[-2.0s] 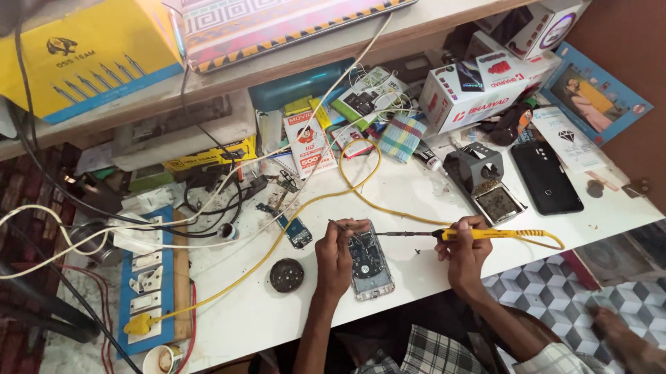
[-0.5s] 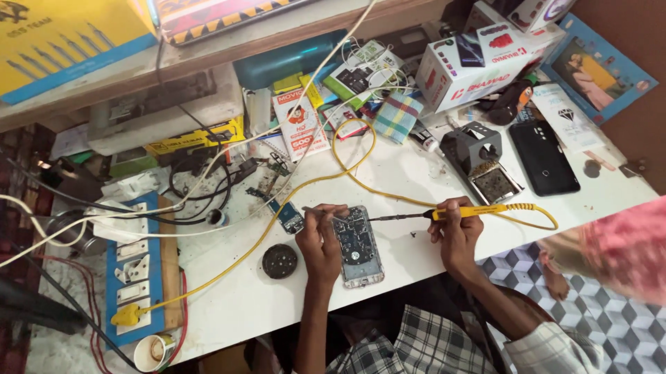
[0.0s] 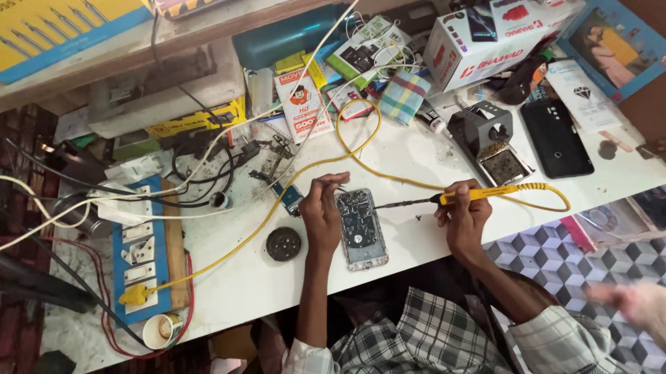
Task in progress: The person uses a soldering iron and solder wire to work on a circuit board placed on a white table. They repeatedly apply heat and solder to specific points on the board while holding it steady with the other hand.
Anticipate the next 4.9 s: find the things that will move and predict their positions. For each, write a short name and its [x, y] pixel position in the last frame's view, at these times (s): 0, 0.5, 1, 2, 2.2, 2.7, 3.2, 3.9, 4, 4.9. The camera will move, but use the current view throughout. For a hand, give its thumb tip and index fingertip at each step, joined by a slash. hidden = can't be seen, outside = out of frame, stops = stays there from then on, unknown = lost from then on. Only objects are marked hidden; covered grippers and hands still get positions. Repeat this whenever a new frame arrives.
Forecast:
yellow soldering iron: [446, 197] [448, 197] [447, 201] [438, 188] [438, 198] [434, 203] stops
thin metal tweezers: [335, 187] [316, 195] [324, 198] stops
left hand: [331, 183]/[340, 180] [317, 193]/[323, 188] [331, 197]/[336, 190] [325, 193]/[336, 199] stops
right hand: [466, 185]/[449, 193] [465, 184]/[449, 191] [467, 194]/[451, 191] [442, 183]/[435, 182] [445, 184]/[433, 193] [439, 190]/[429, 199] stops

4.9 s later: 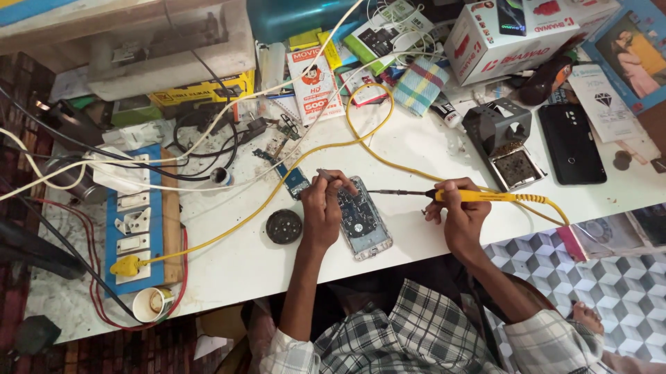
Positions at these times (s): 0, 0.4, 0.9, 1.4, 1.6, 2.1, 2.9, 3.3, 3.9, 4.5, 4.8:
thin metal tweezers: [335, 179] [332, 180] [326, 179] [325, 180] [316, 181] [317, 185] [330, 188] [327, 190] stops
left hand: [338, 176]/[346, 183] [335, 180]/[342, 181] [330, 176]/[341, 172] [329, 177]/[339, 175] [317, 181]/[327, 177] [322, 183]/[331, 179] [335, 186]/[345, 191] [331, 187]/[342, 194] [336, 189]/[347, 198] stops
right hand: [450, 185]/[439, 189] [438, 191]/[441, 181] [442, 184]/[441, 179] [447, 186]/[436, 190] [444, 189]/[433, 195] [434, 191]/[426, 197] [447, 189]/[435, 196] [453, 185]/[443, 182] [451, 189]/[438, 197] [444, 191]/[434, 199] [441, 191]/[431, 197]

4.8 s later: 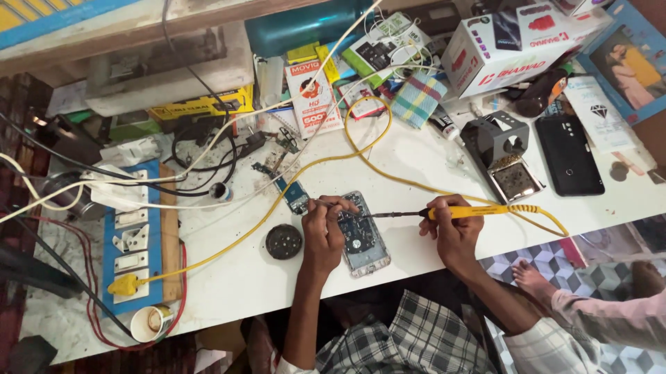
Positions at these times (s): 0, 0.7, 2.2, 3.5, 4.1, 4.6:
left hand: [336, 203]/[345, 212] [333, 201]/[345, 211] [335, 203]/[346, 211] [332, 199]/[342, 196] [338, 193]/[337, 174] [345, 198]/[348, 198]

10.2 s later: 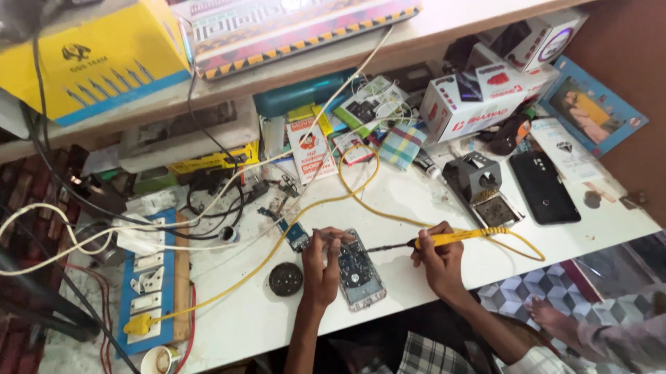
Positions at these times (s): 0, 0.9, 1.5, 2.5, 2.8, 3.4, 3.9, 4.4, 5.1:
thin metal tweezers: [332, 236] [334, 238] [337, 238] [341, 241] [336, 242] [326, 242] [330, 247] stops

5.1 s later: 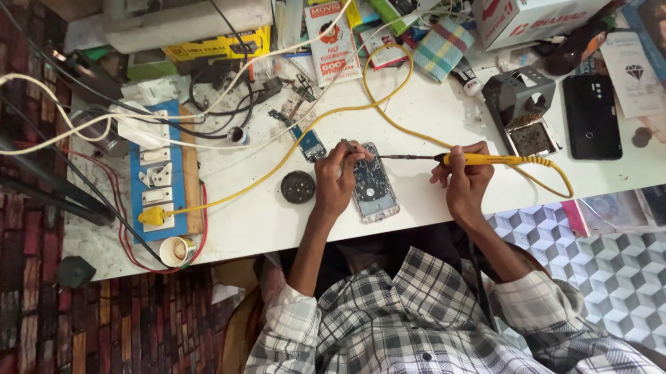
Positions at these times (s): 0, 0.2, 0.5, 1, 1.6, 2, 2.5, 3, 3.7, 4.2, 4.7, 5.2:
thin metal tweezers: [353, 149] [353, 148] [354, 149] [354, 149] [347, 140] [328, 143] [343, 131] [345, 129] [349, 137] [351, 147] [347, 145] [355, 148]
left hand: [362, 144]/[367, 145] [362, 143]/[367, 147] [362, 142]/[367, 147] [361, 146]/[367, 148] [360, 135]/[363, 138] [336, 139]/[341, 140] [348, 121]/[358, 121] [359, 120]/[366, 119] [360, 133]/[366, 128] [350, 141]/[361, 141] [360, 139]/[368, 138] [365, 143]/[371, 139]

